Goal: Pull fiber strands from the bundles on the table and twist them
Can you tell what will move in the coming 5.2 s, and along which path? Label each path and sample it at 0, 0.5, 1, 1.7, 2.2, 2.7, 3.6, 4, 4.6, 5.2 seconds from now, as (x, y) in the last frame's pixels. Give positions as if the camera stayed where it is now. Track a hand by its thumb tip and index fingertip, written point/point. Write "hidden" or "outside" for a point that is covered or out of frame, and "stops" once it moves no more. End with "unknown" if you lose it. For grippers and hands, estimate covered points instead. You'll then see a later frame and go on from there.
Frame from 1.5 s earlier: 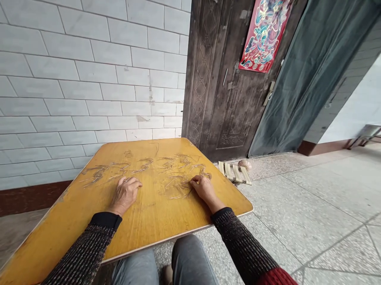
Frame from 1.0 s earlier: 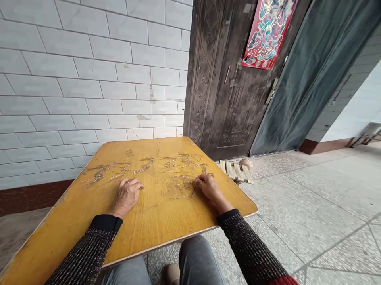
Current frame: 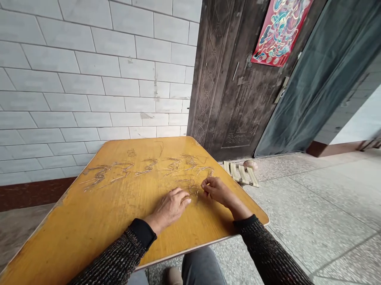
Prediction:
thin fiber strands: (198, 190) (194, 195) (177, 205) (177, 205) (177, 205) (169, 206) (145, 171) (162, 184) (156, 189) (156, 192)
left hand: (188, 200)/(191, 197) (183, 206)/(187, 209) (175, 213)/(180, 214) (163, 214)/(171, 216) (167, 224)/(176, 223) (160, 206)/(163, 206) (137, 168)/(141, 165) (160, 181)/(164, 184) (152, 175)/(155, 175) (156, 184)/(158, 185)
right hand: (203, 186)/(203, 189) (201, 186)/(203, 190) (197, 189)/(201, 190) (197, 188)/(199, 190) (191, 198)/(188, 199) (189, 200)/(182, 200) (168, 174)/(165, 181) (166, 181)/(168, 191) (159, 184)/(157, 190) (159, 200)/(157, 203)

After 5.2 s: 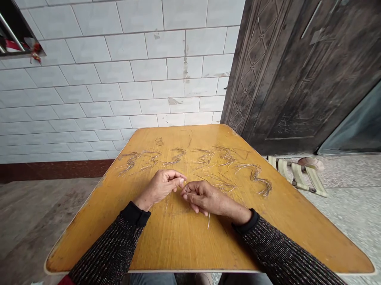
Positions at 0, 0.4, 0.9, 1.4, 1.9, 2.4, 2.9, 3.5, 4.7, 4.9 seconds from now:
thin fiber strands: (184, 188) (183, 181) (182, 180) (182, 175) (183, 182) (185, 178) (183, 182) (182, 185) (182, 186) (177, 183)
left hand: (184, 180)/(186, 181) (181, 179)/(183, 182) (181, 178)/(182, 181) (178, 171)/(181, 169) (181, 170)/(183, 173) (180, 168)/(182, 171) (178, 167)/(181, 169) (180, 168)/(178, 173) (176, 167)/(176, 165) (172, 166)/(171, 164)
right hand: (187, 199)/(185, 201) (190, 186)/(185, 187) (188, 186)/(185, 188) (186, 176)/(187, 185) (185, 187)/(184, 184) (190, 180)/(187, 182) (185, 177)/(185, 186) (183, 184)/(183, 190) (185, 180)/(185, 184) (181, 185)/(182, 191)

